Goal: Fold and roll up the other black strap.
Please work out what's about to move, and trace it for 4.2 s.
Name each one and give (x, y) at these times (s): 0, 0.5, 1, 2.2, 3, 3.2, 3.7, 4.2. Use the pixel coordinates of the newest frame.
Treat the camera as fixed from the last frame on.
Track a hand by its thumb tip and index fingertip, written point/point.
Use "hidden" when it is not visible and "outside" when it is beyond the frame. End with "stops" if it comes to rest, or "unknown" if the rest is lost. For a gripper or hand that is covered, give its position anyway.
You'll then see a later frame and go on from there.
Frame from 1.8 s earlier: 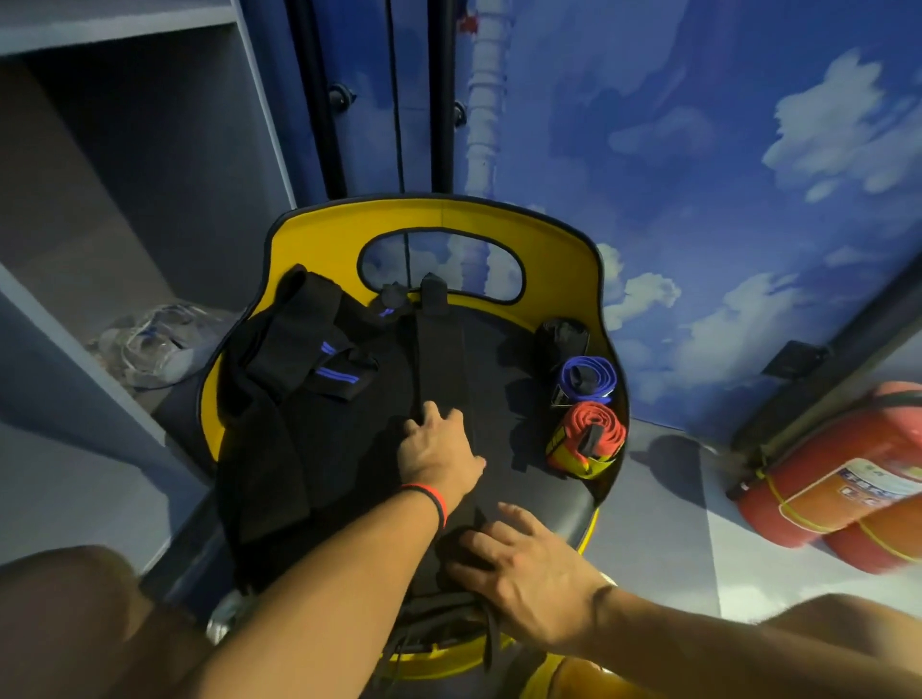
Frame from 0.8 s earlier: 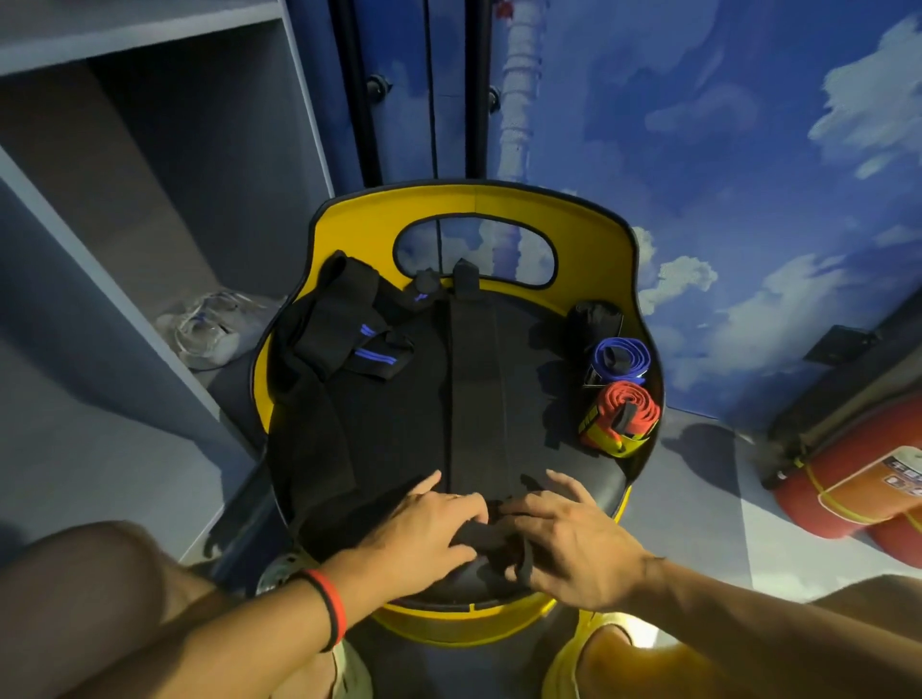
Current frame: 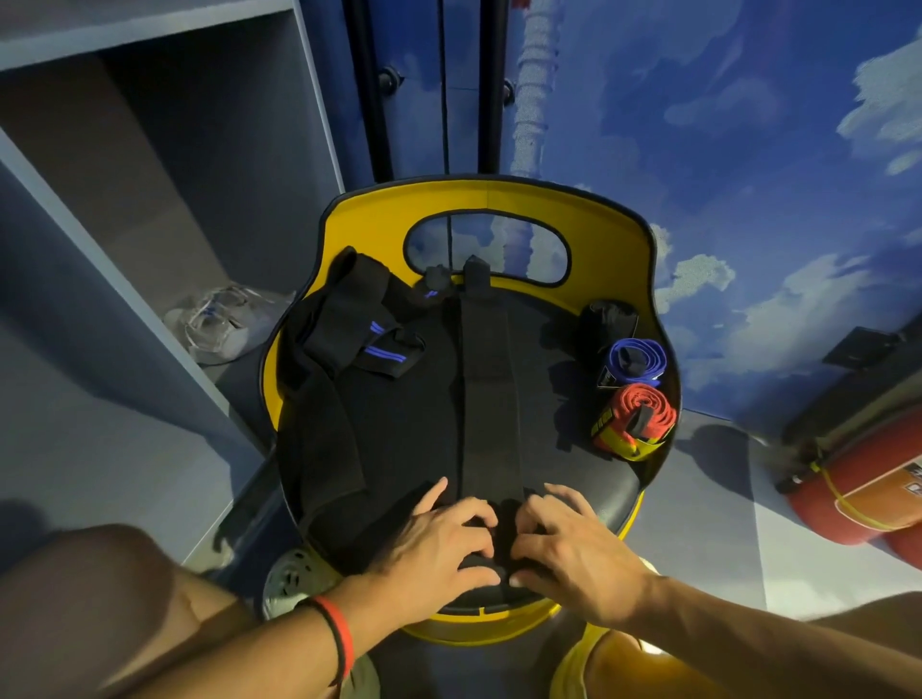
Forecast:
black strap: (490, 425) (490, 424) (490, 419) (491, 405) (494, 413) stops
left hand: (503, 565)/(496, 552) (491, 548)/(484, 558) (494, 530)/(486, 524) (492, 510)/(481, 474) (501, 500)/(499, 486) (503, 427)/(510, 422) (493, 444)/(514, 419) (491, 443)/(505, 419)
right hand: (514, 571)/(515, 560) (517, 542)/(511, 541) (510, 540)/(516, 531) (512, 483)/(511, 481) (524, 541)/(513, 496) (515, 523)/(509, 492) (514, 509)/(504, 488) (513, 490)/(499, 474)

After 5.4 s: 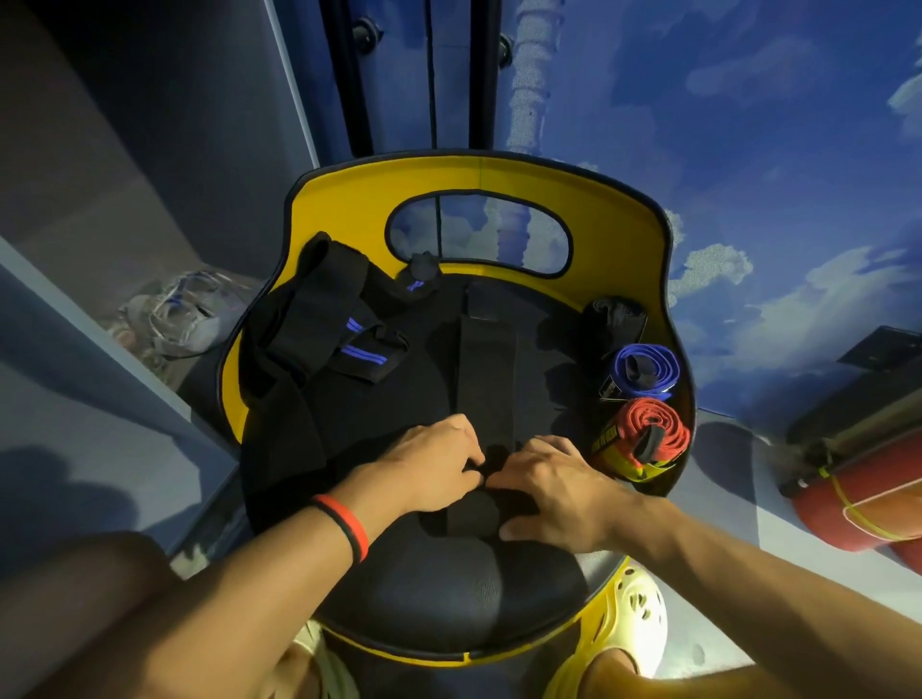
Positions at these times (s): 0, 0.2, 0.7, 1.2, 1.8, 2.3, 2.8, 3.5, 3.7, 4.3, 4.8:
black strap: (484, 432) (484, 430) (482, 432) (482, 449) (480, 467) (481, 468) (482, 467) (470, 443) (472, 442) (483, 461) (486, 447)
left hand: (483, 469)/(483, 452) (480, 466)/(480, 456) (493, 469)/(481, 461) (477, 529)/(471, 495) (476, 522)/(464, 497) (475, 397)/(483, 355) (466, 421)/(480, 423) (473, 506)/(465, 474) (474, 498)/(468, 465) (475, 529)/(478, 457) (476, 491)/(485, 415)
right hand: (497, 521)/(478, 476) (498, 519)/(481, 476) (498, 499)/(499, 461) (493, 506)/(495, 484) (502, 587)/(491, 514) (506, 553)/(482, 485) (508, 536)/(488, 481) (494, 468)/(488, 431) (500, 528)/(486, 456) (502, 495)/(489, 458) (501, 490)/(482, 421)

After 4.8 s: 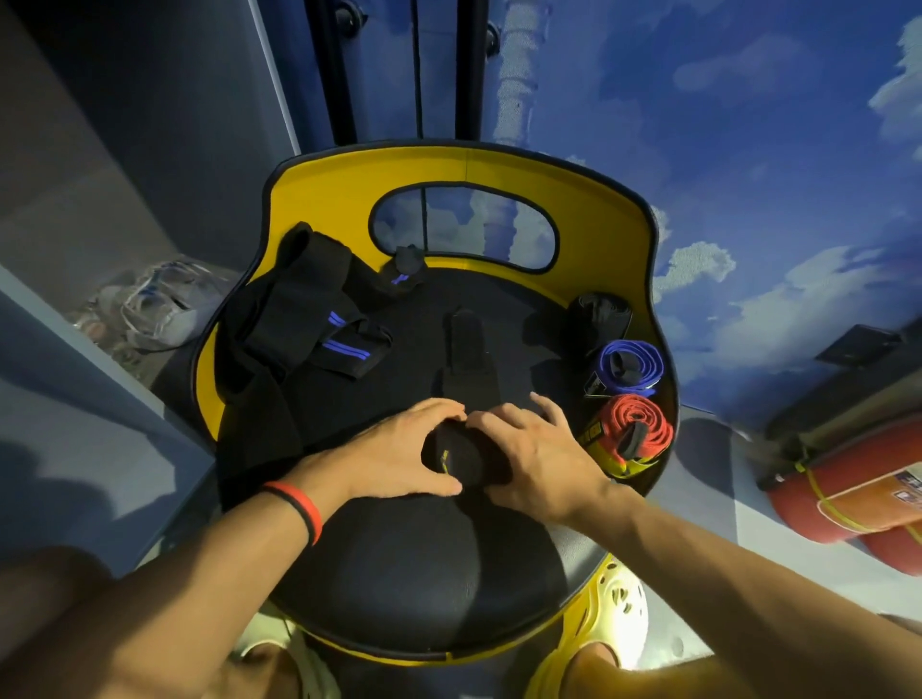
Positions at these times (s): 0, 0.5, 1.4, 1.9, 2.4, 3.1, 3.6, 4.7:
black strap: (470, 444) (470, 433) (466, 412) (465, 400) (458, 390) (465, 367) (457, 363) (468, 331)
left hand: (460, 489)/(469, 412) (467, 481)/(466, 421) (465, 382)/(450, 398) (467, 374)/(460, 378) (463, 387)/(454, 367) (449, 377)/(457, 326) (435, 352)/(449, 328) (427, 279)/(468, 293)
right hand: (485, 488)/(466, 418) (477, 470)/(477, 407) (477, 447)/(476, 366) (463, 433)/(469, 373) (460, 419)/(450, 346) (475, 424)/(473, 323) (453, 393)/(445, 319) (467, 363)/(457, 284)

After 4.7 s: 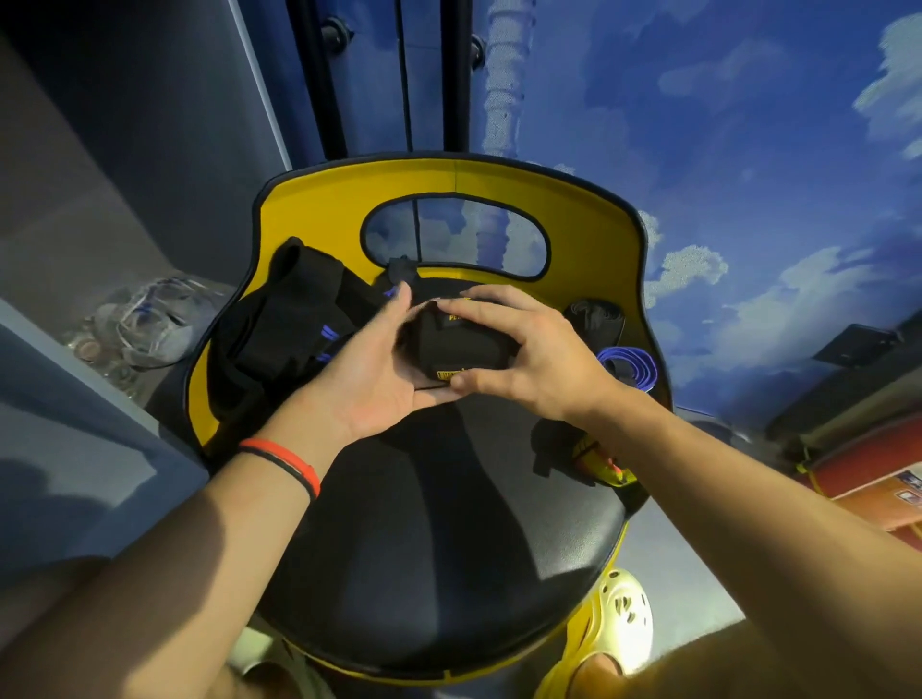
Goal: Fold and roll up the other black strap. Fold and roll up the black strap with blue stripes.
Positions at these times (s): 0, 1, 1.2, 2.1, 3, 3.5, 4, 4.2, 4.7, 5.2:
black strap: (458, 343) (512, 304) (535, 289) (550, 298) (559, 293) (551, 298) stops
black strap with yellow logo: (291, 317) (291, 317) (291, 317) (291, 317) (291, 317) (291, 317) (291, 317) (291, 317) (313, 320) (406, 346)
left hand: (415, 292)/(458, 304) (522, 342)/(511, 269) (542, 324)/(527, 266) (559, 326)/(543, 283) (553, 321)/(547, 267) (539, 334)/(530, 274) (378, 395)/(390, 356) (314, 374)/(323, 346) (310, 359)/(308, 324) (426, 424)/(441, 358)
right hand: (457, 376)/(445, 297) (534, 385)/(531, 330) (547, 371)/(552, 318) (557, 375)/(572, 356) (556, 365)/(569, 350) (555, 349)/(569, 335) (443, 404)/(434, 324) (434, 415)/(423, 339) (419, 417)/(412, 354) (445, 344)/(452, 320)

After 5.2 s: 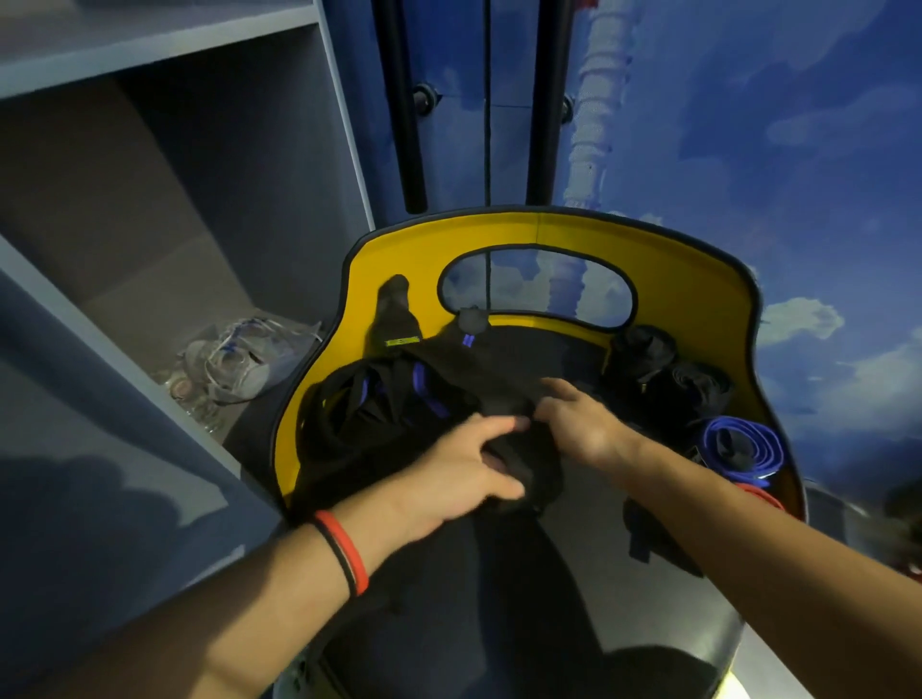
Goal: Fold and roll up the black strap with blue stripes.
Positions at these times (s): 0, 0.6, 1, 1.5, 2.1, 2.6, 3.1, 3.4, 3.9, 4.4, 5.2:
black strap with yellow logo: (497, 411) (553, 468) (563, 477) (568, 484) (519, 503) (501, 553) stops
black strap with blue stripes: (449, 353) (449, 353) (456, 380) (412, 355) (455, 367) (559, 390) (553, 405) (550, 422) (573, 454) (505, 436) (517, 458)
black strap with blue stripes: (377, 411) (377, 411) (357, 437) (413, 427) (424, 437) (425, 416) (448, 480) (447, 491) (358, 407) stops
left hand: (517, 496)/(531, 422) (516, 502)/(521, 496) (459, 431)/(473, 405) (406, 383)/(401, 321) (452, 404)/(446, 329) (476, 487)/(487, 492) (464, 417)/(468, 414) (489, 448)/(480, 442) (465, 393)/(463, 392) (493, 388)/(477, 359) (504, 388)/(509, 339)
right hand: (534, 406)/(536, 378) (576, 493)/(568, 460) (577, 482)/(575, 449) (551, 499)/(523, 439) (497, 428)/(502, 412) (567, 410)/(563, 391) (567, 387)/(562, 384) (564, 386)/(572, 396) (581, 391)/(604, 409) (491, 425)/(500, 407) (542, 381)/(550, 338)

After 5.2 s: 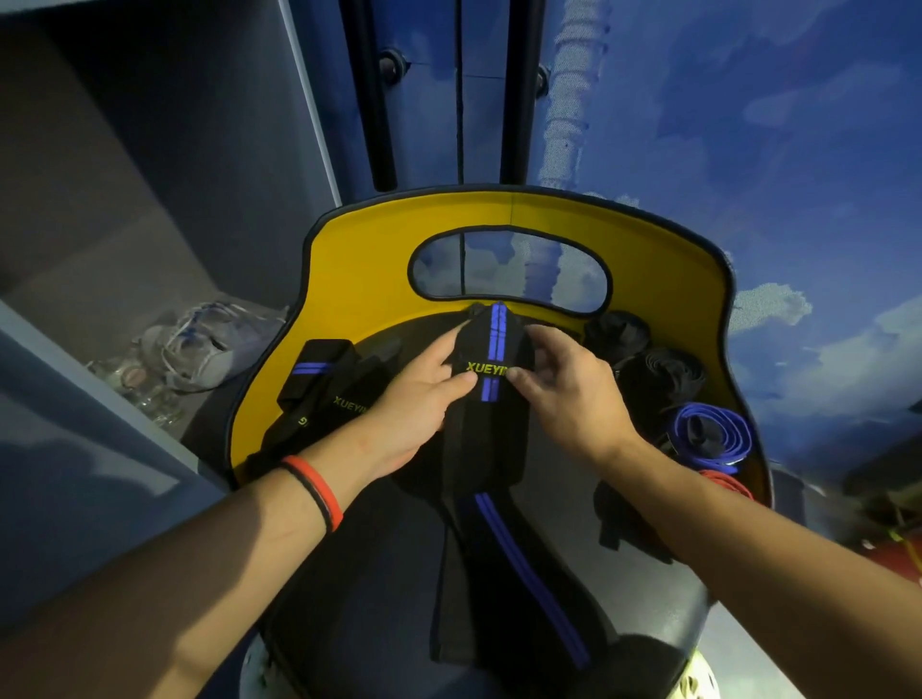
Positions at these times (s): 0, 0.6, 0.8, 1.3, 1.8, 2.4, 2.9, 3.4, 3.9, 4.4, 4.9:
black strap with blue stripes: (490, 447) (506, 450) (502, 457) (494, 458) (488, 444) (526, 465) (491, 442) (532, 442) (534, 433) (502, 408) (514, 407)
black strap with blue stripes: (323, 401) (337, 438) (358, 448) (376, 436) (396, 416) (388, 377) (420, 365) (442, 405) (446, 429) (439, 407) (463, 427)
left hand: (473, 376)/(478, 325) (324, 382)/(357, 344) (339, 389)/(386, 358) (397, 343)/(395, 346) (424, 307)/(440, 298) (349, 302)/(350, 290) (400, 296)/(392, 283) (411, 359)/(436, 338) (450, 387)/(462, 375) (461, 327)/(466, 286) (490, 329)/(481, 286)
right hand: (512, 369)/(521, 323) (527, 373)/(518, 365) (515, 385)/(506, 376) (499, 376)/(494, 373) (494, 363)/(485, 363) (525, 384)/(529, 394) (490, 354)/(488, 359) (512, 349)/(518, 357) (523, 347)/(522, 343) (523, 315)/(530, 308) (537, 300)/(545, 305)

